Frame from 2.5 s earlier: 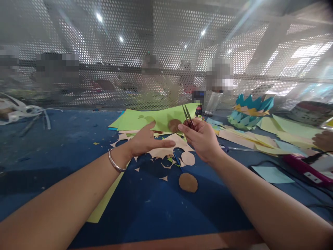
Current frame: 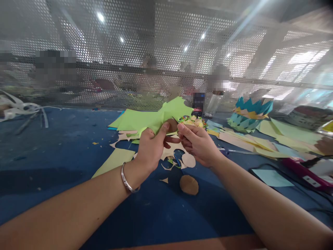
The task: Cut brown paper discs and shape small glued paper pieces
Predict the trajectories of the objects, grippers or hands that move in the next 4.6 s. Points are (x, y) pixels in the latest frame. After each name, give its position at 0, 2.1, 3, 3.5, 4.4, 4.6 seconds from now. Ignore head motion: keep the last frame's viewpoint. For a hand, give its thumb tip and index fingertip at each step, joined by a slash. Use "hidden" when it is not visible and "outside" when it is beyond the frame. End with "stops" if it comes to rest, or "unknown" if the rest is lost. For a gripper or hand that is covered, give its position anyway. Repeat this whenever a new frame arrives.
small dark thread snips: hidden hidden (174, 128) (181, 127) (178, 126) hidden
green paper sheet with cutouts: (165, 115) hidden (156, 115) (157, 114) (155, 116) (156, 117)
smaller brown cardboard disc: (171, 126) hidden (160, 120) (161, 122) (167, 127) (169, 128)

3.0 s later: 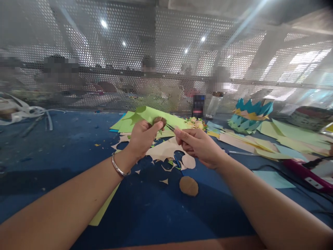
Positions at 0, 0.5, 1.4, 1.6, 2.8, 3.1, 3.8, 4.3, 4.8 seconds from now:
small dark thread snips: (173, 130) (180, 129) (177, 128) hidden hidden hidden hidden hidden hidden
green paper sheet with cutouts: (156, 117) (157, 116) (155, 118) (156, 119) (156, 118) (156, 118) (151, 119) stops
smaller brown cardboard disc: (160, 122) (161, 124) (167, 129) (168, 130) (168, 129) (168, 128) (168, 128) stops
left hand: (164, 122)/(160, 132) (166, 125)/(155, 136) (175, 130)/(166, 139) (177, 131)/(170, 140) (172, 130)/(172, 130) (173, 130)/(173, 129) (172, 131)/(174, 131) (173, 133)/(175, 132) (172, 135)/(175, 133)
right hand: (174, 128)/(182, 144) (178, 124)/(185, 141) (175, 127)/(184, 143) (175, 127)/(184, 142) (176, 127)/(186, 141) (177, 129)/(188, 141) (177, 129)/(191, 142) stops

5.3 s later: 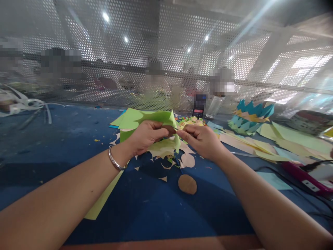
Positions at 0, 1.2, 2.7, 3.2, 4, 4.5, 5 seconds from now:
small dark thread snips: hidden hidden hidden hidden hidden (177, 124) (192, 121)
green paper sheet with cutouts: (153, 117) (154, 119) (159, 119) (158, 119) (158, 121) (164, 128) (167, 140)
smaller brown cardboard disc: (169, 130) (166, 135) (167, 132) (167, 132) (167, 132) (160, 117) (173, 131)
left hand: (171, 134)/(175, 132) (168, 140)/(169, 143) (173, 137)/(174, 141) (171, 137)/(174, 142) (171, 138)/(170, 145) (164, 124)/(165, 129) (175, 140)/(173, 148)
right hand: (178, 132)/(192, 141) (175, 138)/(190, 144) (176, 134)/(191, 143) (176, 134)/(192, 143) (176, 134)/(192, 143) (179, 128)/(192, 140) (180, 130)/(183, 133)

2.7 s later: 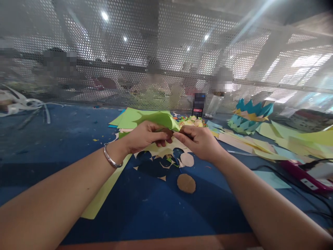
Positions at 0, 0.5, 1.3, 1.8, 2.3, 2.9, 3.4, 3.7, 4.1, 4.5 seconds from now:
small dark thread snips: hidden hidden hidden (176, 124) (191, 120) (195, 116) (189, 121) (187, 115) (182, 118) (178, 121)
green paper sheet with cutouts: (158, 118) (156, 119) (157, 120) (163, 127) (165, 139) (183, 135) (159, 155) stops
smaller brown cardboard disc: (166, 132) (165, 132) (166, 131) (159, 116) (171, 131) (175, 125) (175, 129) (174, 127) (171, 125) (171, 124)
green paper circle: hidden hidden hidden hidden hidden hidden (177, 125) (177, 122) (172, 118) (173, 119)
left hand: (172, 137)/(173, 140) (170, 137)/(173, 141) (169, 137)/(169, 144) (162, 123)/(164, 129) (173, 139)/(171, 148) (182, 127)/(161, 143) (182, 136)/(177, 145) (181, 130)/(180, 133) (174, 125)/(175, 125) (176, 127)/(176, 128)
right hand: (175, 134)/(190, 142) (174, 134)/(190, 142) (175, 134)/(190, 142) (177, 127)/(191, 139) (178, 130)/(181, 132) (186, 125)/(187, 133) (177, 129)/(181, 133) (185, 119)/(184, 129) (183, 121)/(185, 136) (181, 123)/(186, 138)

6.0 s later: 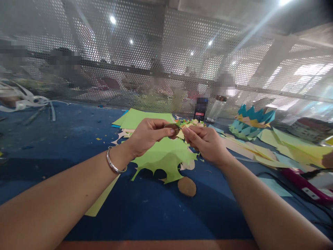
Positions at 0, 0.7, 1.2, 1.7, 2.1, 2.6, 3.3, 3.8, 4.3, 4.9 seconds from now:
small dark thread snips: hidden hidden hidden hidden (182, 129) (183, 130) (186, 132) (188, 132) (189, 131) (192, 132)
green paper sheet with cutouts: (162, 156) (162, 156) (162, 156) (162, 156) (162, 156) (162, 156) (162, 156) (162, 156) (155, 151) (167, 131)
smaller brown cardboard disc: (173, 128) (173, 130) (172, 132) (175, 143) (181, 162) (187, 178) (203, 180) (215, 181) (212, 201) (212, 201)
green paper circle: (177, 125) hidden hidden hidden hidden hidden (185, 165) (198, 174) (197, 177) (197, 177)
left hand: (177, 131)/(177, 133) (174, 134)/(176, 135) (173, 135)/(176, 137) (179, 148)/(180, 145) (188, 158)/(186, 160) (190, 187)/(191, 176) (184, 160)/(189, 158) (191, 180)/(201, 174) (182, 169)/(183, 156) (156, 138)/(165, 137)

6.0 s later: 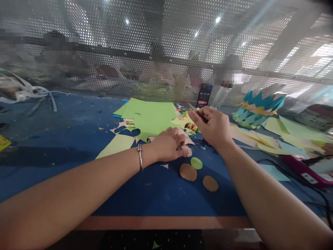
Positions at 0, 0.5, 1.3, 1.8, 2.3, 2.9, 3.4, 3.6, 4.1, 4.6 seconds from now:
small dark thread snips: (198, 113) (199, 112) (161, 143) (152, 160) stops
pale pink paper circle: (186, 151) (186, 152) (157, 116) (155, 129) (155, 132) (158, 134) (157, 134) (158, 133) (159, 133) (162, 131)
left hand: (188, 151)/(182, 147) (186, 148)/(181, 146) (158, 121)/(156, 116) (160, 128)/(156, 128) (164, 132)/(160, 130) (165, 130)/(168, 137) (168, 134)/(168, 138) (169, 135)/(167, 139) (166, 137)/(164, 140) (167, 131)/(164, 138)
right hand: (189, 113)/(199, 123) (188, 113)/(199, 123) (159, 150)/(167, 152) (160, 148)/(160, 146) (168, 140)/(161, 140) (168, 138)/(168, 141) (168, 137)/(171, 141) (168, 137)/(171, 141) stops

